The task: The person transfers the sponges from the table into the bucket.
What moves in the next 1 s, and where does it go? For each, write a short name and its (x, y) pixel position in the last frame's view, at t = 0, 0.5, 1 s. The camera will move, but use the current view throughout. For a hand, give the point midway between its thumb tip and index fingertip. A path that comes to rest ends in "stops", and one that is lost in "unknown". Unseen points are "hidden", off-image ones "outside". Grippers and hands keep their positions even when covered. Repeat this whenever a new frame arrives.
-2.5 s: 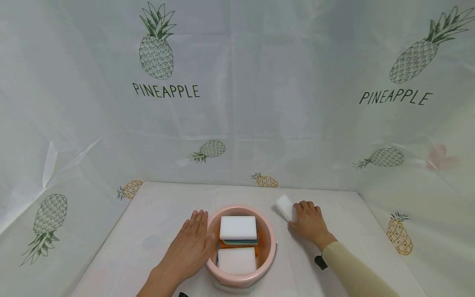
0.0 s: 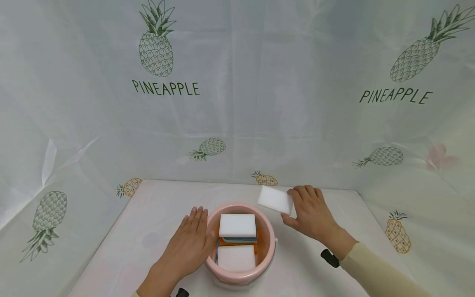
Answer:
white rectangular sponge: (275, 200) (251, 222) (240, 246)
right hand: (289, 207) (265, 229) (253, 251)

